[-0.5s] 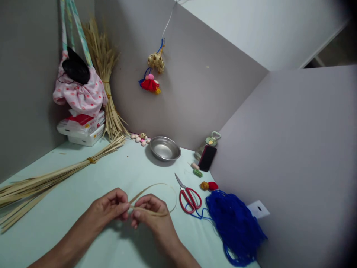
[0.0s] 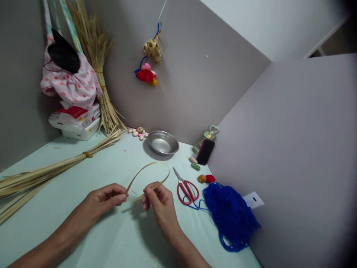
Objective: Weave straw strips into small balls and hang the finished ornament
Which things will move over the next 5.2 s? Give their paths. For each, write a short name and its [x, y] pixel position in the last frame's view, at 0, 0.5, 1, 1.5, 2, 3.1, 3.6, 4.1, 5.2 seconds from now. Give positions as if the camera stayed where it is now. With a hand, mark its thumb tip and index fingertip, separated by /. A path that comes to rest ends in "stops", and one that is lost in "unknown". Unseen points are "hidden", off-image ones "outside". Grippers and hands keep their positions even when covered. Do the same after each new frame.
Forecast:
straw strip: [161, 162] [158, 167] [157, 167] [155, 175] [150, 188] [159, 169] [148, 157] [144, 153] [147, 162]
red-handled scissors: [185, 186] [185, 186] [185, 186] [185, 186] [185, 186] [185, 186] [184, 185] hidden [175, 186]
left hand: [130, 195]/[126, 200] [132, 200]/[127, 208] [134, 203]/[130, 211] [134, 208]/[129, 216] [133, 211]/[128, 217] [126, 194]/[123, 198] [115, 182]/[113, 183] [110, 180]/[109, 180] [113, 188]/[117, 185]
right hand: [144, 185]/[144, 193] [136, 194]/[138, 201] [137, 195]/[137, 202] [136, 200]/[136, 210] [135, 203]/[133, 212] [176, 172]/[171, 175] [186, 189]/[184, 182] [186, 181]/[158, 175] [181, 168]/[155, 178]

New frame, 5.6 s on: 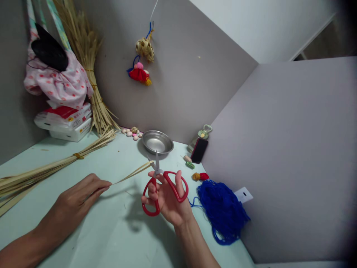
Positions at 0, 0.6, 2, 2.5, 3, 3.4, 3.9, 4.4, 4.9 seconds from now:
straw strip: [139, 170] [140, 164] [141, 165] [141, 167] [141, 165] [140, 163] [140, 172] [125, 161] [137, 182]
short straw strip piece: hidden hidden hidden hidden hidden hidden hidden [124, 157] [133, 175]
red-handled scissors: [161, 181] [159, 181] [160, 180] [159, 180] [159, 180] [159, 180] [161, 179] [160, 187] [152, 186]
left hand: [106, 190]/[111, 189] [106, 192]/[111, 189] [105, 194]/[112, 189] [105, 195]/[112, 189] [105, 194]/[111, 187] [104, 192]/[109, 186] [105, 194]/[112, 188] [104, 179]/[103, 185] [121, 194]/[117, 201]
right hand: [178, 167]/[151, 174] [178, 169]/[148, 176] [177, 169]/[150, 176] [174, 170]/[148, 177] [176, 169]/[149, 176] [177, 170]/[148, 177] [177, 167]/[152, 175] [153, 181]/[158, 182] [141, 193]/[142, 185]

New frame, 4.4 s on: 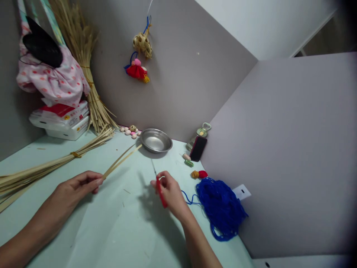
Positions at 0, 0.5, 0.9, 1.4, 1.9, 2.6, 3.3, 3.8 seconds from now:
straw strip: [123, 159] [135, 180] [150, 179] [134, 187] [126, 220] [122, 248] [118, 226] [120, 224]
short straw strip piece: [122, 156] [131, 173] [123, 171] [110, 178] stops
red-handled scissors: [158, 185] [151, 184] [155, 188] stops
left hand: [102, 177]/[101, 183] [120, 192]/[115, 199] [110, 183]/[107, 178] [113, 186]/[114, 186] [117, 192]/[109, 208] [125, 236]/[118, 242] [126, 216]/[115, 226] [127, 208]/[117, 216]
right hand: [151, 179]/[156, 181] [139, 191]/[141, 183] [156, 174]/[153, 177] [147, 180]/[142, 183] [141, 192]/[139, 200] [120, 242]/[130, 235] [119, 216]/[127, 213] [122, 210]/[127, 211]

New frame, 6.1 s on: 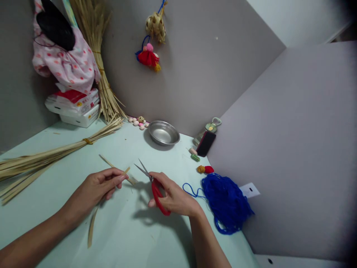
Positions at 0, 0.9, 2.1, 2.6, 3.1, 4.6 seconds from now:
straw strip: [96, 209] [108, 191] [127, 175] [127, 177] [107, 168] [131, 224]
red-handled scissors: [154, 187] [143, 186] [153, 181] [143, 194] [152, 178] [161, 178]
left hand: [130, 175]/[127, 181] [108, 162]/[106, 162] [126, 176]/[124, 183] [128, 177]/[124, 185] [116, 161]/[113, 165] [136, 213]/[127, 216]
right hand: [145, 206]/[144, 177] [128, 210]/[133, 179] [137, 187]/[141, 173] [123, 209]/[127, 195] [152, 186]/[154, 179] [131, 228]/[137, 212]

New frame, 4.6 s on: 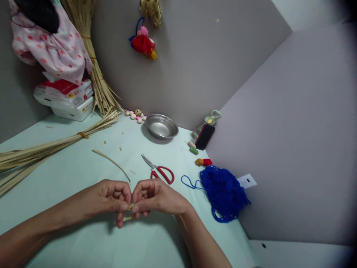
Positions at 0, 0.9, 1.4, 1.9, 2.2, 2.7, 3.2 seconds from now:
straw strip: [128, 214] [128, 203] [127, 180] [132, 189] [133, 186] [133, 178] [132, 174]
left hand: [132, 204]/[125, 207] [130, 201]/[124, 210] [128, 176]/[123, 181] [132, 186]/[129, 192] [131, 187]/[131, 191] [127, 178]/[126, 182] [127, 177]/[128, 177]
right hand: [127, 218]/[135, 204] [128, 204]/[133, 195] [118, 195]/[130, 164] [126, 183]/[134, 188] [127, 180]/[136, 189] [176, 148]/[177, 146] [180, 148]/[180, 147]

